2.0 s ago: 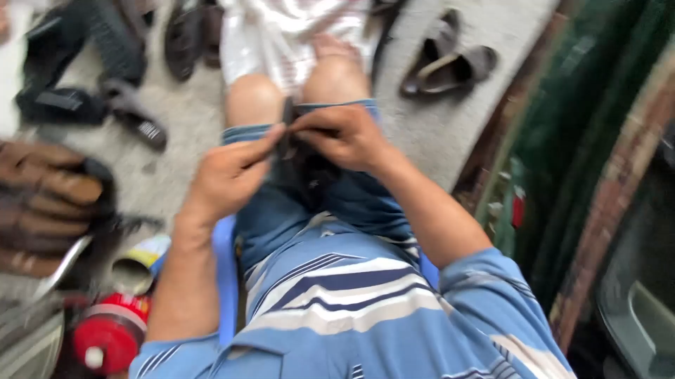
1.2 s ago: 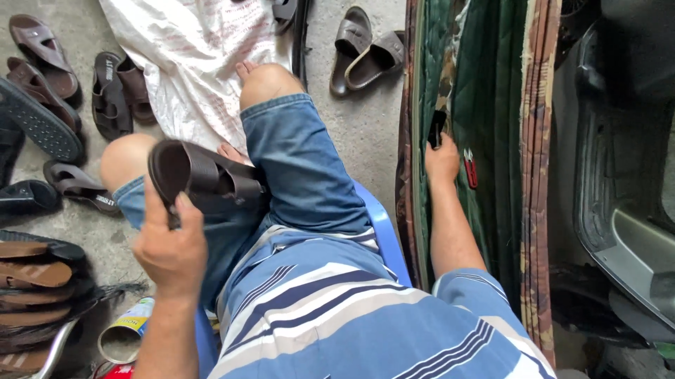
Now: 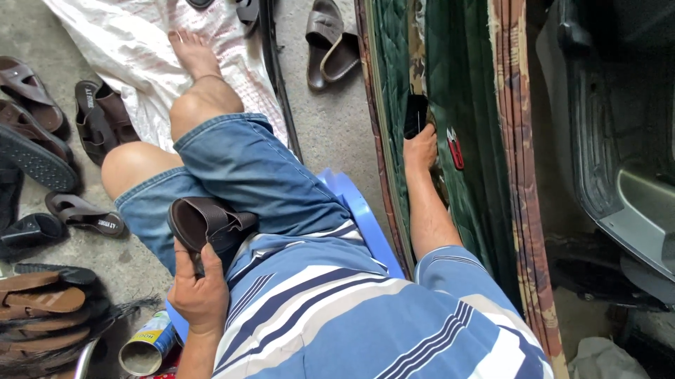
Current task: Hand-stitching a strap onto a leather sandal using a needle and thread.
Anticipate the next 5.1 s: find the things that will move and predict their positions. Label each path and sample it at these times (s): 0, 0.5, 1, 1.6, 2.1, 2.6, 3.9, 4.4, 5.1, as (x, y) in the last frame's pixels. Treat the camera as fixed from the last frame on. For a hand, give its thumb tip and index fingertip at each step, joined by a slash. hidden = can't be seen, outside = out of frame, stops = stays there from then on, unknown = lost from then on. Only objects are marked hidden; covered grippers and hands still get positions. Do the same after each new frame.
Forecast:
dark brown leather sandal: (209, 223) (209, 224) (213, 223) (202, 214) (202, 214) (202, 214) (197, 203) stops
left hand: (206, 250)/(175, 240) (207, 251)/(176, 240) (209, 249)/(181, 238) (61, 312)/(90, 320) (113, 289)/(136, 296) (118, 295)/(116, 297) (171, 226)/(140, 206) (174, 226)/(145, 206) (178, 222)/(145, 208)
right hand: (410, 128)/(428, 127) (407, 133)/(426, 128) (415, 131)/(427, 128) (416, 136)/(428, 128) (412, 138)/(424, 130) (416, 139)/(425, 129) (183, 201)/(152, 214) (191, 202)/(159, 213) (179, 211)/(158, 216)

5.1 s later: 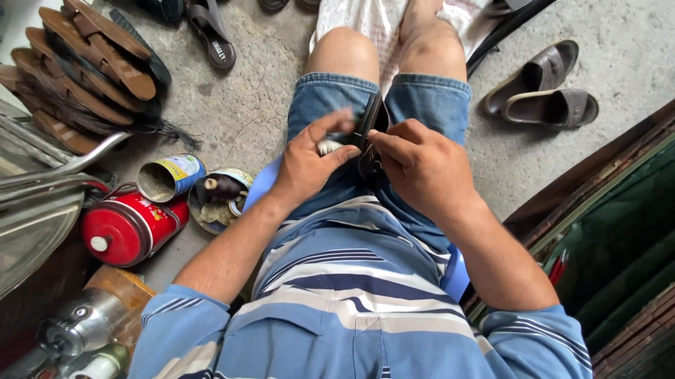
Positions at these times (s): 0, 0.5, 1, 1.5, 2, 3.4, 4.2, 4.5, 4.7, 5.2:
stitching awl needle: (368, 137) (365, 144) (394, 150) (423, 157) (379, 156) hidden (387, 149) hidden hidden hidden
left hand: (363, 150)/(350, 113) (345, 158)/(346, 148) (340, 152)/(370, 134) (378, 149)/(382, 143) (358, 169)/(362, 163) (334, 159)/(349, 147) (364, 165)/(357, 147) (364, 163)/(363, 149) (367, 161)/(370, 149) (366, 160)/(368, 145)
right hand: (386, 148)/(370, 138) (382, 154)/(368, 144) (395, 172)/(368, 144) (419, 184)/(416, 131) (372, 162)/(377, 152) (379, 148)/(375, 140) (405, 154)/(378, 141) (404, 159)/(379, 140) (403, 156)/(377, 139) (386, 143)/(374, 137)

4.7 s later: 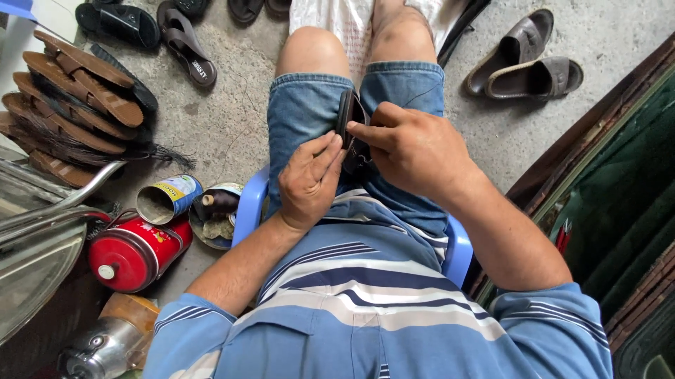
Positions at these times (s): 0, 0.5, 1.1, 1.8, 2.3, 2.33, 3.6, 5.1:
stitching awl needle: hidden hidden (346, 132) (378, 140) (401, 145) (403, 144) hidden (360, 134)
left hand: (343, 151)/(342, 138) (343, 151)/(340, 135) (321, 152)/(331, 140) (320, 142)/(344, 115) (354, 139)/(357, 132) (354, 139)/(357, 132) (333, 159)/(337, 150) (348, 156)/(330, 126)
right hand: (377, 141)/(348, 127) (359, 131)/(345, 126) (363, 138)/(350, 132) (417, 146)/(382, 113) (402, 162)/(387, 105) (393, 159)/(380, 107) (493, 68)/(494, 74) (376, 139)/(357, 127)

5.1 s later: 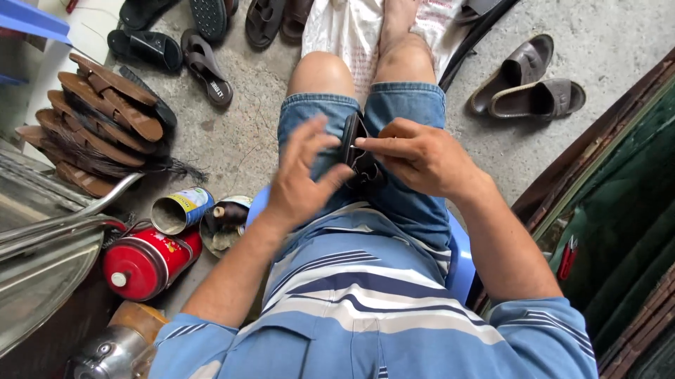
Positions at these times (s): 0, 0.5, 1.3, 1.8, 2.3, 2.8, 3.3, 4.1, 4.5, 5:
stitching awl needle: (364, 148) (363, 150) (354, 148) (348, 147) (347, 146) (403, 148) (395, 148) (397, 139) (398, 138) hidden
left hand: (353, 169)/(336, 141) (352, 168)/(345, 150) (356, 171)/(353, 155) (301, 172)/(304, 166) (334, 160)/(330, 135) (367, 162)/(373, 138) (364, 150)/(367, 143) (355, 143)/(358, 134) (358, 148)/(357, 136) (350, 143)/(350, 134)
right hand: (379, 153)/(361, 142) (380, 152)/(358, 142) (384, 158)/(361, 147) (370, 153)/(359, 147) (362, 157)/(352, 147) (417, 157)/(390, 137) (387, 160)/(384, 140) (371, 137)/(370, 133) (368, 138)/(367, 137) (375, 149)/(358, 131)

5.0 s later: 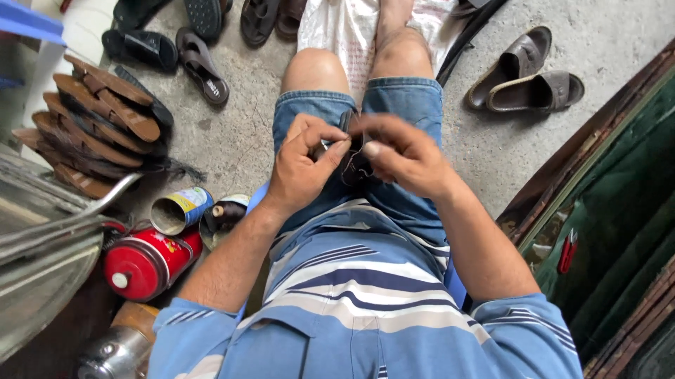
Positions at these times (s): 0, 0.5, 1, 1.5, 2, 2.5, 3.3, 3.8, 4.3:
dark brown leather sandal: (354, 151) (357, 152) (354, 150) (351, 151) (350, 159) (335, 164) (338, 139) (341, 135) (343, 134)
left hand: (344, 141)/(344, 132) (340, 170)/(341, 166) (316, 170)/(325, 163) (327, 165)/(334, 149) (350, 186)/(339, 134) (336, 185)/(321, 144) (322, 163)/(315, 115) (330, 154)/(327, 111) (331, 152)/(327, 112)
right hand: (369, 146)/(352, 128) (392, 152)/(384, 145) (363, 142)/(358, 137) (359, 138)/(352, 136) (362, 157)/(357, 150) (345, 174)/(340, 167) (371, 155)/(349, 144) (361, 144)/(334, 137) (366, 151)/(337, 138)

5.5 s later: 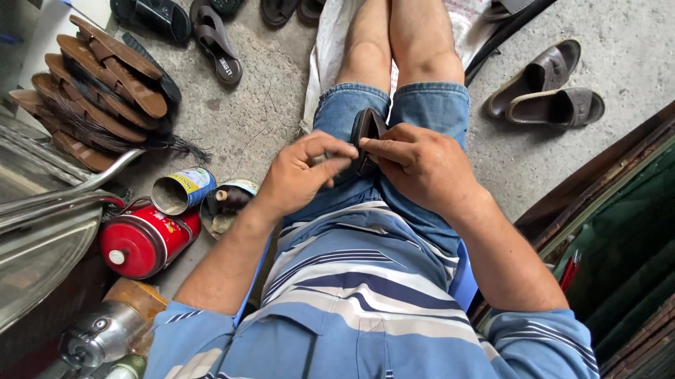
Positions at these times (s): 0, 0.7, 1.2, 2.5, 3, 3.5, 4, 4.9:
stitching awl needle: hidden hidden hidden hidden (395, 150) (375, 150) (369, 150) (359, 149)
left hand: (349, 161)/(350, 151) (372, 165)/(376, 133) (355, 150)/(360, 145) (351, 192)/(345, 139) (281, 107)/(286, 131) (355, 163)/(359, 120) (360, 160)/(362, 122) (335, 167)/(344, 158)
right hand: (378, 152)/(362, 146) (434, 171)/(403, 144) (370, 157)/(364, 154) (370, 153)/(368, 150) (403, 159)/(387, 137) (391, 157)/(368, 144) (391, 166)/(364, 152) (377, 159)/(367, 149)

